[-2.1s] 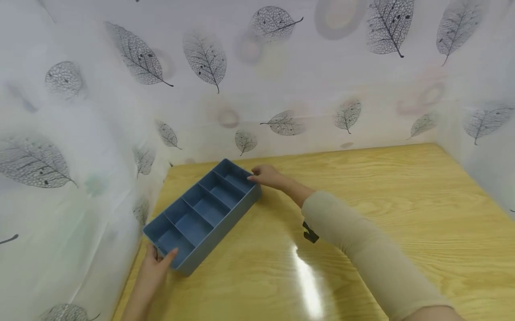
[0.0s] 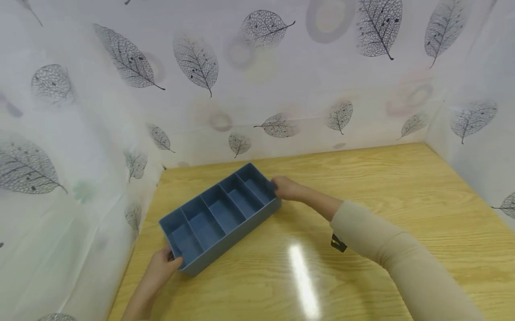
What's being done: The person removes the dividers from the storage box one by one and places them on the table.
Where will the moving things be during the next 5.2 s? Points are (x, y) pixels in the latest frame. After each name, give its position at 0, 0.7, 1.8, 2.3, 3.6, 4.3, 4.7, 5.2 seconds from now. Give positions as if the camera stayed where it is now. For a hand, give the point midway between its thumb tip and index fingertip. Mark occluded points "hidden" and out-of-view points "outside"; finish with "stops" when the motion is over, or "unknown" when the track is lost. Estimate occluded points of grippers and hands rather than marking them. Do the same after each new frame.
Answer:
blue storage box: (220, 218) (232, 218) (257, 215) (267, 212) (286, 210) stops
left hand: (178, 253) (188, 249) (209, 241) (216, 233) (233, 229) stops
right hand: (275, 191) (287, 194) (313, 202) (324, 206) (343, 214) (327, 192) (322, 199) (316, 206)

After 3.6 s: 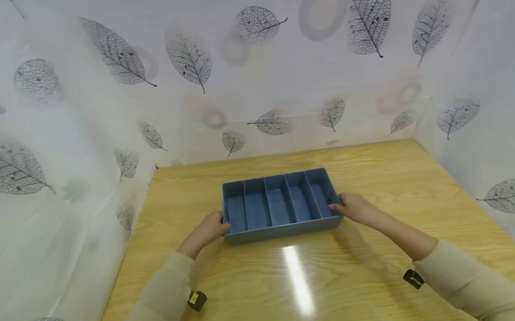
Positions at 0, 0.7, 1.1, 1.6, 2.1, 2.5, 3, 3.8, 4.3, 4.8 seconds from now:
blue divider plate: (312, 197) (312, 197) (312, 197) (312, 197) (313, 196) (313, 197) (313, 195) (314, 190) (317, 183) (321, 173)
right hand: (336, 208) (321, 187) (316, 194) (310, 202) (308, 204) (310, 204) (310, 201) (314, 195) (317, 189) (315, 178)

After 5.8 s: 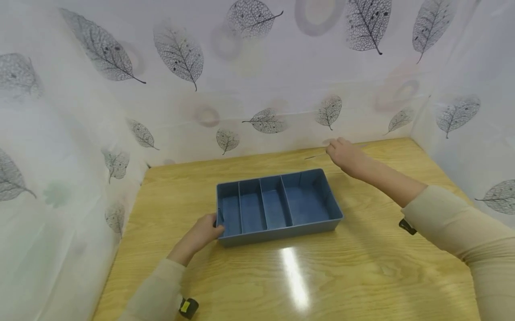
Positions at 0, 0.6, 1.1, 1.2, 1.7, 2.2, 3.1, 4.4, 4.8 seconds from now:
blue divider plate: (332, 154) (345, 148) (353, 152) (353, 153) (351, 156) (349, 155) stops
right hand: (335, 153) (347, 154) (352, 156) (351, 156) (349, 158) (346, 161) (344, 159) (326, 159) (317, 164)

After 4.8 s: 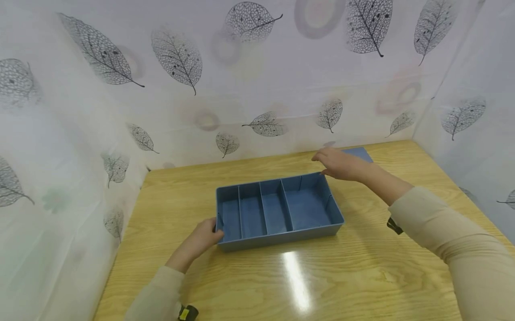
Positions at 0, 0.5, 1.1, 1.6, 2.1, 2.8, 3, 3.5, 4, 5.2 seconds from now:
blue divider plate: (286, 205) (286, 205) (286, 205) (286, 205) (287, 205) (287, 205) (287, 203) (286, 201) (287, 198) (298, 186)
right hand: (318, 167) (301, 180) (289, 204) (286, 208) (287, 210) (288, 208) (288, 208) (288, 205) (290, 200) (299, 188)

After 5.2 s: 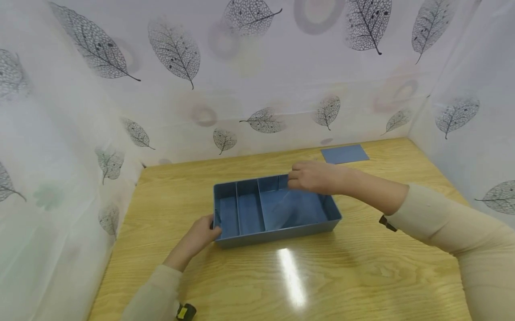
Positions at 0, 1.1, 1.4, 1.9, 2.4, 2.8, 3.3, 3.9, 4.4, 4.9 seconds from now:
blue divider plate: (296, 183) (318, 173) (328, 172) (345, 168) (356, 166) (359, 166) (358, 167) (358, 169) (357, 173) (355, 174)
right hand: (296, 185) (327, 173) (337, 170) (354, 166) (366, 163) (368, 165) (362, 166) (360, 172) (359, 176) (358, 179)

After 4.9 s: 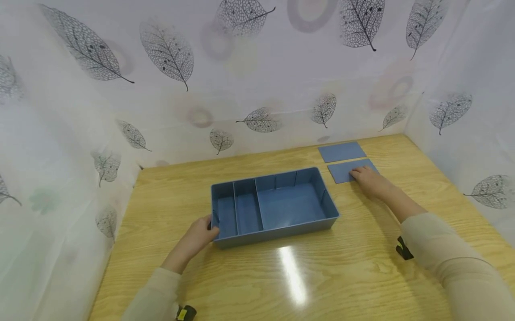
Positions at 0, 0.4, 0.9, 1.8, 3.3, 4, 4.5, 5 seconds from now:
right hand: (356, 176) (355, 174) (350, 176) (331, 172) (278, 183) (259, 203) (257, 207) (255, 209)

